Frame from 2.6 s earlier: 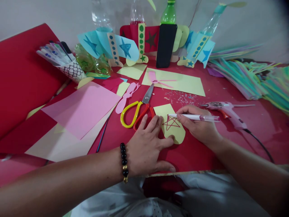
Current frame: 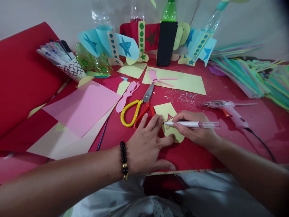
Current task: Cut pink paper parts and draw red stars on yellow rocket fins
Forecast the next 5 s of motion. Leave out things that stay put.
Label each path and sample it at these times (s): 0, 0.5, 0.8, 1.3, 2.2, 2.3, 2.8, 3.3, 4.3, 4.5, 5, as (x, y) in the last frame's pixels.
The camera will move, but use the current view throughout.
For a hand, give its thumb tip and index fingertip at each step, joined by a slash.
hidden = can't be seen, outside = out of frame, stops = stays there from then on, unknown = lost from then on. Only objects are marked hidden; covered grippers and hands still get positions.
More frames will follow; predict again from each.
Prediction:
white marker pen with red ink: (192, 124) (193, 124) (193, 124) (196, 123) (194, 123) (192, 124) (197, 122) (198, 122) (197, 124) stops
right hand: (175, 124)/(174, 125) (176, 123)/(176, 124) (177, 122)/(176, 124) (178, 122)/(178, 124) (175, 123)/(175, 124) (175, 123)/(175, 124) (179, 121)/(180, 124) (179, 121)/(180, 124) (179, 124)/(180, 127) stops

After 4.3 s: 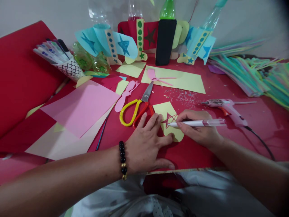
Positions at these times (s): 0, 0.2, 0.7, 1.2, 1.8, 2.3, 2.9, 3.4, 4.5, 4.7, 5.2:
white marker pen with red ink: (196, 123) (197, 123) (196, 125) (197, 121) (197, 119) (197, 125) (196, 126) (196, 127) (204, 113) (203, 115) (205, 113)
right hand: (178, 123)/(179, 126) (178, 124)/(178, 127) (178, 125)/(179, 128) (178, 121)/(180, 124) (179, 119)/(181, 123) (179, 124)/(180, 128) (179, 125)/(179, 129) (178, 126)/(178, 130) (186, 112)/(188, 117) stops

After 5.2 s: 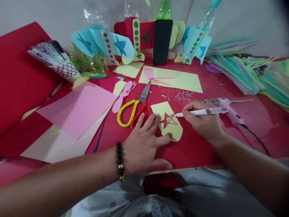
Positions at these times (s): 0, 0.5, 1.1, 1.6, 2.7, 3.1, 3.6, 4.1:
white marker pen with red ink: (201, 112) (200, 113) (197, 114) (195, 117) (196, 118) (197, 115) (197, 116) (197, 118)
right hand: (183, 112)/(185, 117) (183, 112)/(184, 117) (180, 113)/(182, 118) (177, 117)/(178, 120) (176, 118)/(178, 121) (179, 116)/(180, 120) stops

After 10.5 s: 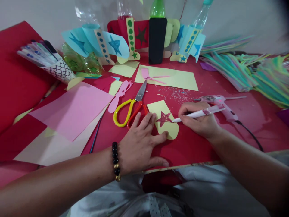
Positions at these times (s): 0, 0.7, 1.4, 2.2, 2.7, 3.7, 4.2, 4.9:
white marker pen with red ink: (199, 114) (195, 115) (193, 116) (201, 104) (207, 102) (191, 160) (203, 154) (225, 158)
yellow paper fin with red star: (164, 119) (164, 119) (164, 119) (164, 119) (164, 119) (164, 119) (184, 119) (203, 122)
plain yellow paper fin: hidden hidden hidden hidden hidden hidden (163, 107) (161, 140)
right hand: (179, 117)/(181, 121) (178, 118)/(177, 121) (177, 117)/(177, 121) (184, 103)/(182, 105) (195, 96)/(188, 97) (184, 161)/(179, 151) (194, 154)/(192, 142) (207, 154)/(211, 144)

